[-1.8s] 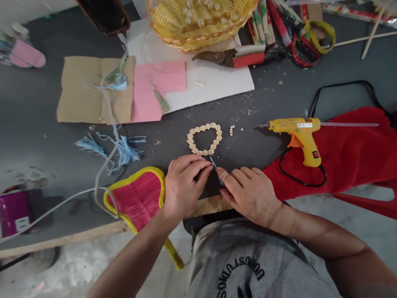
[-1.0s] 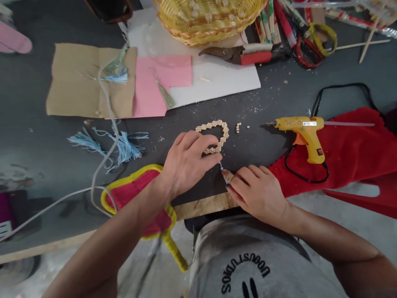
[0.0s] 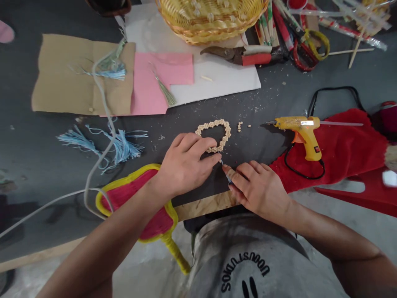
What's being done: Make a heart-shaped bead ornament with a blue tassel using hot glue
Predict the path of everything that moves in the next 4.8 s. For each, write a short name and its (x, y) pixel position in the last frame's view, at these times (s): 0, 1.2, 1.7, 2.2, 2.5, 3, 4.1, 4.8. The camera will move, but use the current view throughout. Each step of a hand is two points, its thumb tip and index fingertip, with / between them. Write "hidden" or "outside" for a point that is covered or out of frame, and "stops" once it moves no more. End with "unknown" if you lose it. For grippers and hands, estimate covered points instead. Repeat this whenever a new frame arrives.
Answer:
light blue tassel: (228, 175) (228, 177) (228, 179) (226, 180) (228, 179) (230, 182) (229, 183) (231, 185)
left hand: (212, 157)/(218, 158) (214, 157)/(219, 158) (216, 157)/(219, 158) (215, 158)/(219, 158) (216, 157)/(220, 157) (216, 184)/(225, 173) (219, 184)/(228, 173) (223, 186)/(227, 175)
right hand: (230, 184)/(223, 167) (227, 186)/(225, 166) (229, 189)/(225, 170) (228, 191)/(222, 171) (232, 199)/(225, 183) (236, 204)/(232, 191) (233, 187)/(239, 187) (230, 192)/(239, 187)

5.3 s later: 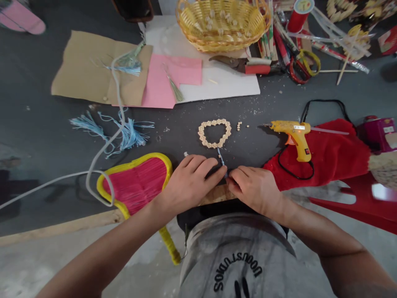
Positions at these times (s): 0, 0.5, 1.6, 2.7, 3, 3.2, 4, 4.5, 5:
yellow hot glue gun: (295, 133) (295, 133) (295, 133) (295, 133) (295, 133) (295, 133) (303, 128) (319, 131) (322, 133)
small wooden bead piece: (238, 128) (238, 128) (238, 128) (238, 128) (238, 128) (238, 128) (238, 128) (241, 125) (246, 121)
left hand: (215, 177)/(225, 169) (220, 179)/(223, 170) (216, 179)/(226, 168) (212, 182)/(220, 177) (213, 187)/(221, 184) (216, 191)/(223, 190) (237, 115)/(238, 121) (241, 123)/(235, 129) (248, 116)/(244, 122)
right hand: (231, 177)/(234, 182) (223, 184)/(234, 180) (231, 178)/(235, 180) (226, 184)/(231, 184) (239, 172)/(241, 171) (263, 142)/(262, 141) (301, 141)/(305, 140) (303, 147)/(304, 147) (302, 148)/(299, 145)

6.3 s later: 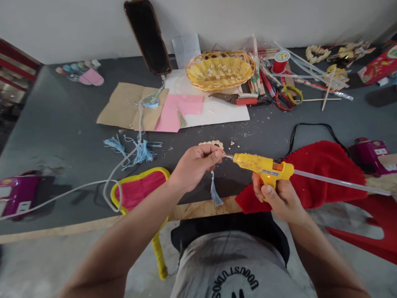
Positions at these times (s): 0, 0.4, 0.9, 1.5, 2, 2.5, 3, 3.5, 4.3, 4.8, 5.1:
yellow hot glue gun: (267, 169) (265, 169) (277, 151) stops
small wooden bead piece: (223, 154) (222, 154) (210, 157) (211, 178) (212, 184) (212, 186) (215, 188) (215, 190) (212, 173) stops
left hand: (228, 152)/(224, 156) (227, 151)/(222, 156) (212, 155)/(210, 161) (212, 178)/(212, 184) (209, 184)/(211, 185) (213, 183)/(213, 189) (215, 187)/(214, 190) (216, 188)/(213, 188) (197, 186)/(209, 176) (198, 184)/(209, 176) (199, 183)/(209, 177)
right hand: (262, 186)/(256, 190) (261, 186)/(254, 189) (285, 155)/(283, 161) (217, 188)/(220, 184) (213, 185)/(215, 192) (218, 191)/(216, 182) (219, 190)/(215, 187) (217, 191)/(215, 190) (215, 171)/(216, 174) stops

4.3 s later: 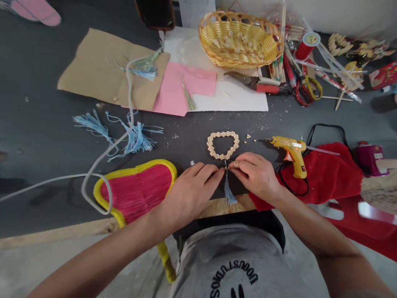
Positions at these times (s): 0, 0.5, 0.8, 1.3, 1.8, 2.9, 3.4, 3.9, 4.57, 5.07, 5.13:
yellow hot glue gun: (292, 149) (292, 149) (292, 149) (292, 149) (292, 149) (292, 149) (292, 149) (292, 149) (293, 148) (311, 145) (315, 145)
small wooden bead piece: (248, 136) (248, 136) (248, 136) (248, 136) (248, 136) (248, 136) (248, 136) (248, 136) (248, 136) (258, 137) (260, 133)
left hand: (210, 183)/(223, 172) (211, 180)/(222, 172) (214, 179)/(222, 172) (212, 180)/(223, 171) (211, 181)/(224, 171) (215, 179)/(223, 171) (213, 181)/(223, 171) (215, 196)/(233, 193) (250, 130)/(254, 129) (259, 135)/(257, 139) (261, 134)/(261, 137)
right hand: (232, 167)/(230, 170) (230, 167)/(230, 169) (231, 167)/(229, 169) (231, 166)/(229, 168) (231, 166)/(231, 170) (232, 167)/(231, 170) (233, 168)/(231, 170) (267, 180)/(255, 189) (291, 160)/(298, 156) (313, 157)/(308, 150) (317, 158)/(311, 152)

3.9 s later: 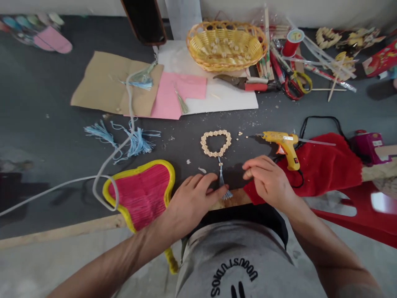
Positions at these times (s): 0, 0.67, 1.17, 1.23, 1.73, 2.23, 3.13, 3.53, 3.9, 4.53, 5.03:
yellow hot glue gun: (283, 143) (286, 142) (303, 137) (305, 137) (289, 153) (272, 161) stops
small wooden bead piece: (240, 133) (240, 133) (250, 133) (250, 129) (233, 143) (227, 149) (229, 149) (229, 149) stops
left hand: (210, 191)/(227, 187) (240, 127)/(244, 126) (249, 132)/(248, 136) (250, 130)/(250, 133) (240, 142)/(232, 148) (232, 149)/(226, 152) (235, 150)/(227, 156) (235, 151)/(227, 156) (235, 150)/(228, 155) stops
right hand: (257, 173)/(247, 182) (283, 153)/(291, 150) (303, 148)/(300, 143) (307, 149)/(303, 144) (288, 171)/(288, 154) (268, 177)/(270, 158) (269, 178)/(270, 161) (269, 177)/(271, 158) (269, 177)/(271, 159) (268, 179)/(273, 159) (273, 179)/(270, 163)

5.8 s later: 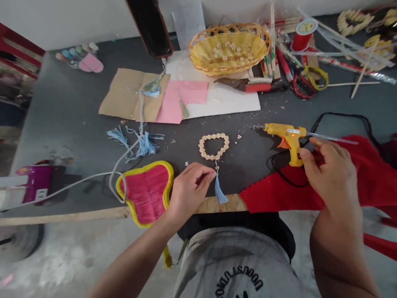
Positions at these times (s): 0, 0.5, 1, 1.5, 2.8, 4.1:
left hand: (215, 175)/(216, 176) (213, 171)/(217, 170) (213, 170)/(217, 168) (214, 171)/(217, 168) (206, 175)/(216, 168) (196, 172)/(205, 171)
right hand: (302, 151)/(308, 141) (301, 158)/(301, 151) (266, 179)/(264, 171) (265, 175)/(260, 169) (266, 173)/(261, 166) (214, 204)/(228, 199)

